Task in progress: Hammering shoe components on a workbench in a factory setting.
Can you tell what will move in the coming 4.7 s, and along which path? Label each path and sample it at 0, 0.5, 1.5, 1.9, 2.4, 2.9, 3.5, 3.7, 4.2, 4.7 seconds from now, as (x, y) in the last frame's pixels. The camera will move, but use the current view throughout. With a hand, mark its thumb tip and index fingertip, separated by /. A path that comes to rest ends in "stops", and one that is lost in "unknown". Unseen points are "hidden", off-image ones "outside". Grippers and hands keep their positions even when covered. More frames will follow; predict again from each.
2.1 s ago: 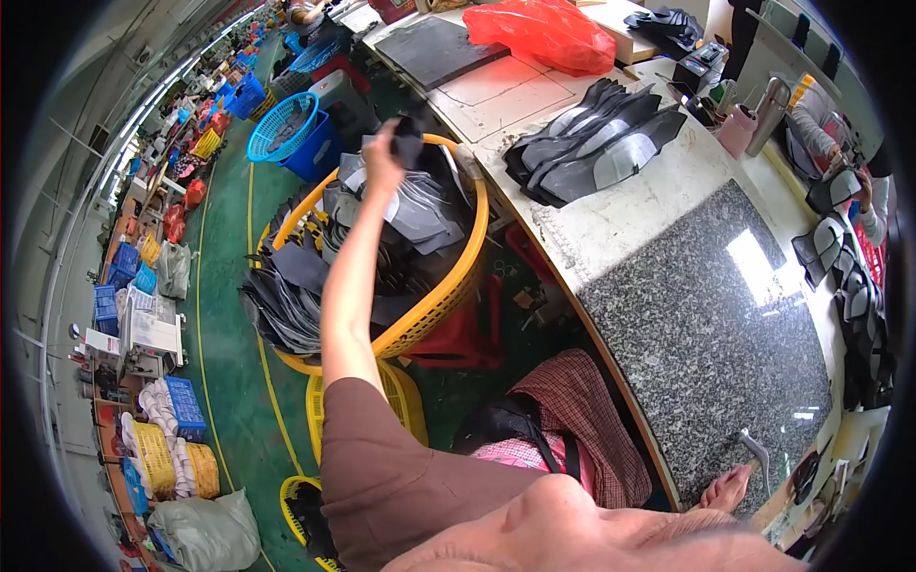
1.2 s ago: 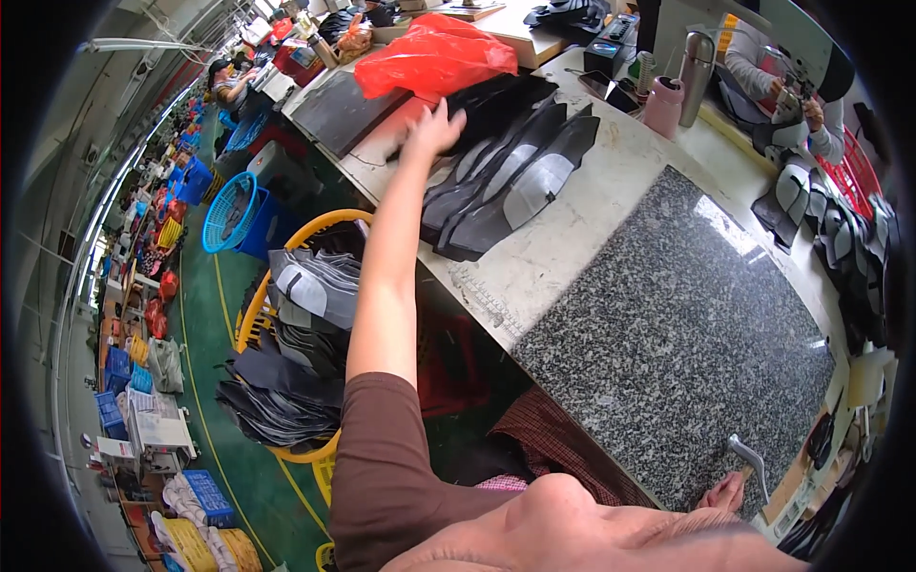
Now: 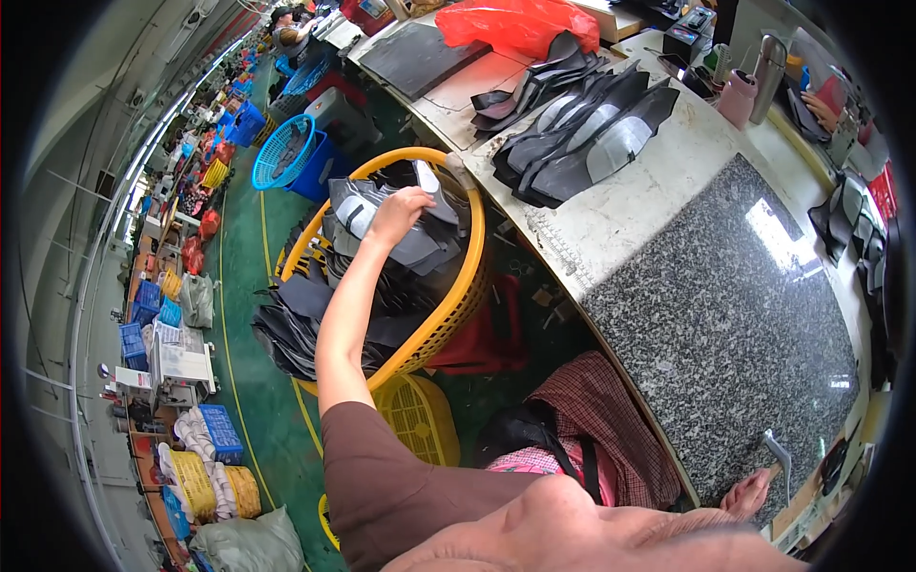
metal hammer with wooden handle: (774, 468) (775, 466) (773, 461) (768, 461) (752, 515) outside (760, 534) (806, 530) (809, 421) (818, 428)
large stack of black and grey shoe uppers: (386, 222) (385, 215) (323, 169) (304, 104) (744, 155) (794, 345) (801, 374) (813, 369) (829, 383) (829, 383)
black and grey shoe upper piece: hidden hidden hidden hidden hidden hidden hidden hidden (757, 412) (693, 487)
left hand: (423, 211)/(429, 207) (429, 247)/(456, 220) (275, 164)/(255, 152) (244, 84)/(217, 59) unknown
right hand: (763, 474)/(752, 475) (766, 472)/(755, 471) (766, 465)/(755, 463) (762, 465)/(748, 467) (752, 515)/(737, 515) outside/(713, 568) (749, 522)/(751, 526) (801, 508)/(798, 516) (792, 406)/(811, 419) (809, 420)/(818, 429)

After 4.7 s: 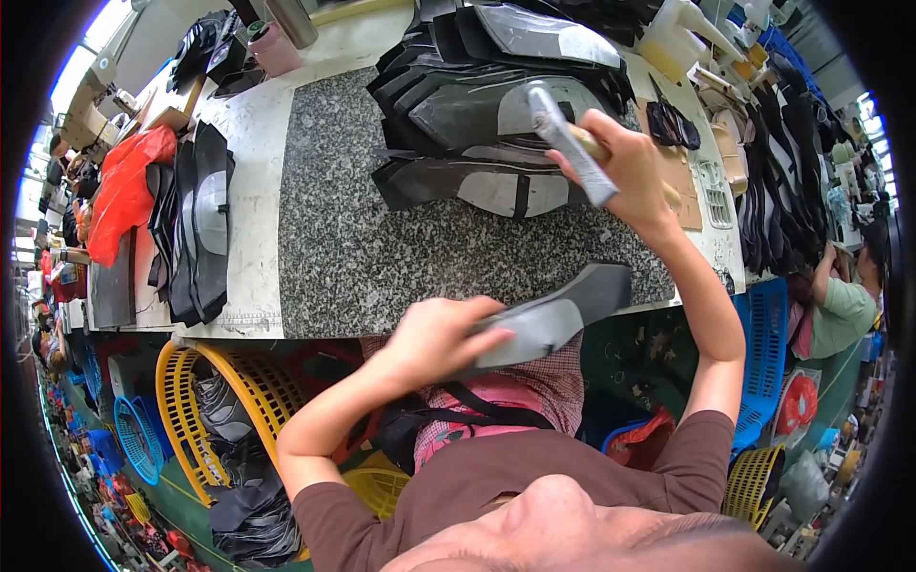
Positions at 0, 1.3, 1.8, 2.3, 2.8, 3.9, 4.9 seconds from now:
metal hammer with wooden handle: (580, 143) (611, 285) (586, 300) (578, 305) (577, 300) (557, 313) (650, 289)
black and grey shoe upper piece: (530, 327) (490, 319) (493, 320) (495, 326) (498, 331) (493, 334) (570, 304)
left hand: (508, 337)/(494, 318) (518, 280)/(537, 266) (520, 285)/(523, 273) (506, 299)/(526, 280) (499, 306)/(510, 289) (484, 319)/(490, 305) (532, 305)/(554, 278)
right hand: (558, 152)/(583, 143) (605, 294)/(603, 286) (587, 312)/(591, 300) (582, 315)/(584, 302) (577, 315)/(582, 298) (564, 328)/(568, 315) (633, 303)/(635, 292)

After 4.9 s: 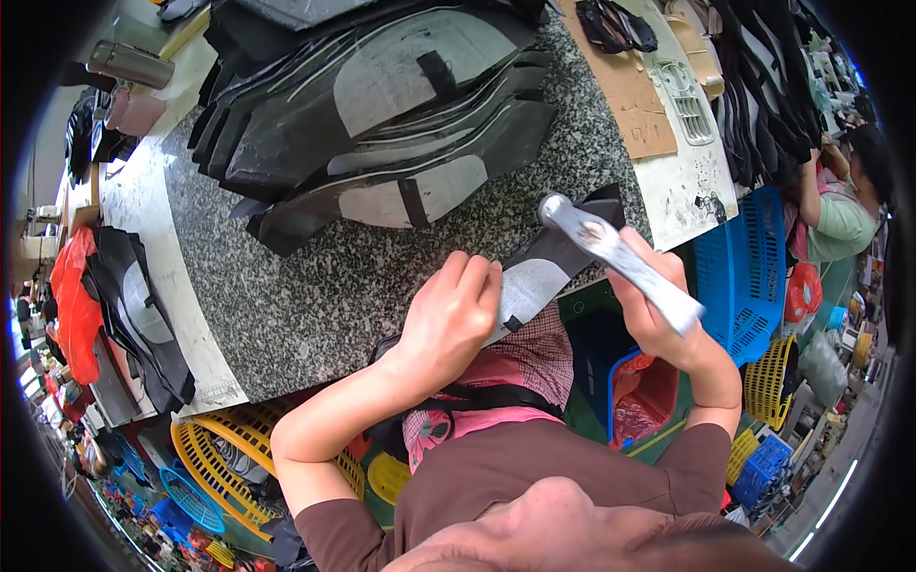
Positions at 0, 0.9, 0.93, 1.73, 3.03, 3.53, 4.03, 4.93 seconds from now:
metal hammer with wooden handle: (618, 260) (577, 274) (576, 277) (514, 323) (542, 321) (562, 299) (520, 317) (506, 326)
black and grey shoe upper piece: (521, 292) (500, 307) (501, 306) (491, 312) (548, 274) (533, 280) (526, 280) (515, 286)
left hand: (475, 302)/(495, 265) (456, 316)/(468, 298) (456, 317)/(470, 298) (434, 343)/(433, 332) (461, 319)/(468, 292) (449, 335)/(460, 303) (442, 327)/(442, 310) (439, 336)/(431, 323)
right hand: (599, 282)/(599, 268) (555, 308)/(547, 286) (555, 315)/(545, 290) (527, 332)/(514, 324) (552, 330)/(552, 314) (549, 323)/(550, 305) (528, 333)/(525, 317) (517, 341)/(511, 320)

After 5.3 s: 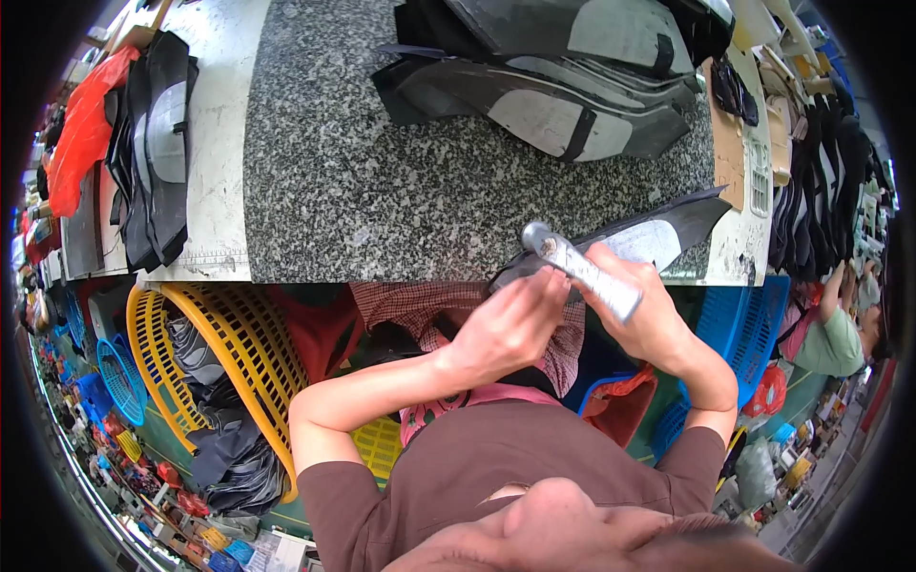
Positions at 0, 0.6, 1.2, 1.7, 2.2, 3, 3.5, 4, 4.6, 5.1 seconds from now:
metal hammer with wooden handle: (582, 270) (804, 284) (777, 143) outside outside (619, 296) (641, 295) (657, 262) (650, 269) (647, 284)
black and grey shoe upper piece: (623, 246) (240, 13) (166, 137) stops
black and grey shoe upper piece: hidden hidden hidden outside (668, 200) (497, 275) (514, 297) (512, 299) (537, 300) (547, 302)
left hand: (541, 320)/(553, 288) (197, 197)/(172, 157) outside (671, 30)/outside (720, 337)/(725, 311) (562, 240)/(561, 206) (577, 244)/(584, 230) (559, 257)/(573, 239) (555, 266)/(576, 248) (540, 280)/(565, 256)
right hand: (582, 298)/(591, 277) (802, 277)/(778, 272) (778, 137)/(743, 143) outside outside (610, 313)/(617, 308) (637, 309)/(638, 304) (649, 282)/(651, 266) (640, 285)/(644, 272) (636, 294)/(645, 273)

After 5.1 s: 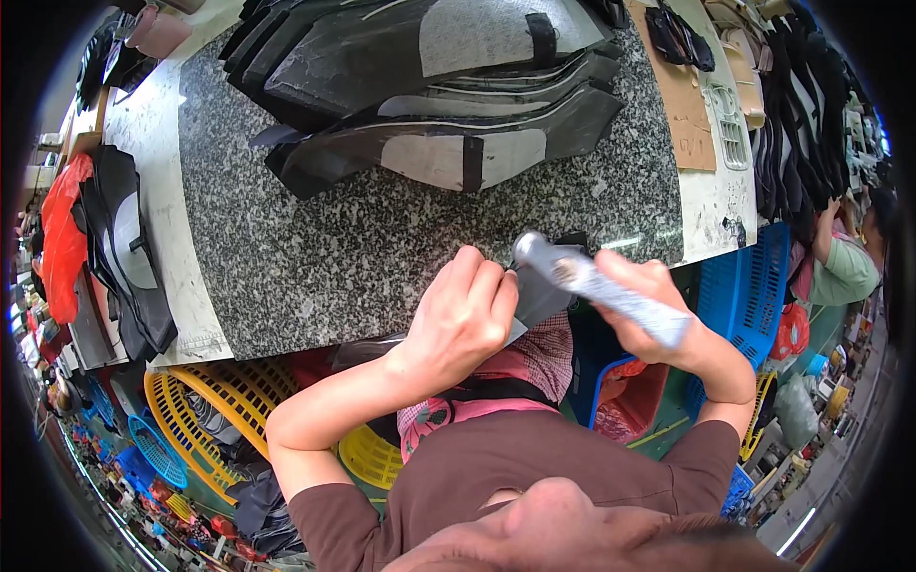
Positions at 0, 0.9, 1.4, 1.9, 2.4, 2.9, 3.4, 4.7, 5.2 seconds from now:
metal hammer with wooden handle: (601, 287) (596, 280) (615, 262) (611, 258) (636, 261) (581, 291) (578, 295) (606, 259) (559, 314)
black and grey shoe upper piece: (498, 326) (496, 329) (539, 298) (544, 289) (527, 298) (515, 307) (515, 305) (582, 263) (585, 259)
left hand: (488, 304)/(507, 276) (485, 314)/(488, 300) (543, 258)/(534, 250) (510, 286)/(533, 253) (495, 296)/(510, 275) (474, 308)/(484, 288) (472, 314)/(473, 305) (500, 297)/(506, 272) (475, 314)/(491, 287)
right hand: (591, 300)/(596, 277) (584, 306)/(582, 289) (614, 281)/(612, 266) (612, 279)/(618, 268) (612, 283)/(611, 267) (572, 314)/(580, 298) (566, 327)/(570, 305) (595, 287)/(598, 272) (565, 326)/(570, 306)

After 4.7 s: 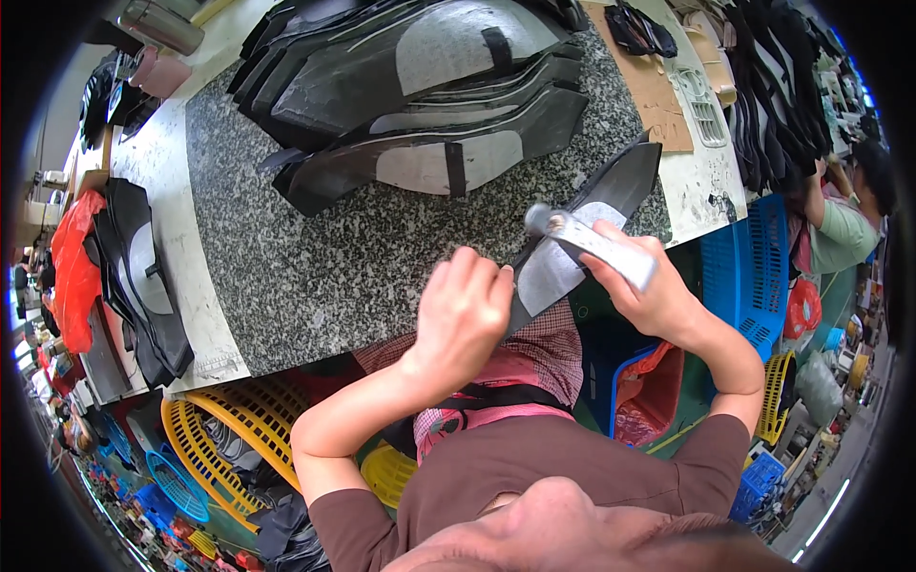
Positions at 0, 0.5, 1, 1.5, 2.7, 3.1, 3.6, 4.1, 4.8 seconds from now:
metal hammer with wooden handle: (593, 245) (556, 304) (565, 282) (535, 318) (545, 311) (524, 276) (719, 174) (569, 52) (659, 194)
black and grey shoe upper piece: (570, 250) (572, 245) (562, 253) (559, 251) (564, 244) (560, 239) (135, 282) stops
black and grey shoe upper piece: hidden hidden hidden hidden hidden hidden hidden outside (828, 159)
left hand: (497, 293)/(501, 269) (476, 313)/(488, 284) (471, 316)/(469, 296) (465, 315)/(454, 303) (506, 346)/(509, 312) (509, 323)/(515, 304) (152, 328)/(135, 305) outside (828, 98)/(745, 22)
right hand: (585, 272)/(587, 258) (563, 315)/(565, 294) (558, 309)/(564, 291) (544, 338)/(543, 312) (533, 322)/(532, 306) (531, 302)/(520, 279) (737, 175)/(704, 191) (573, 60)/(548, 83) (592, 192)/(580, 192)

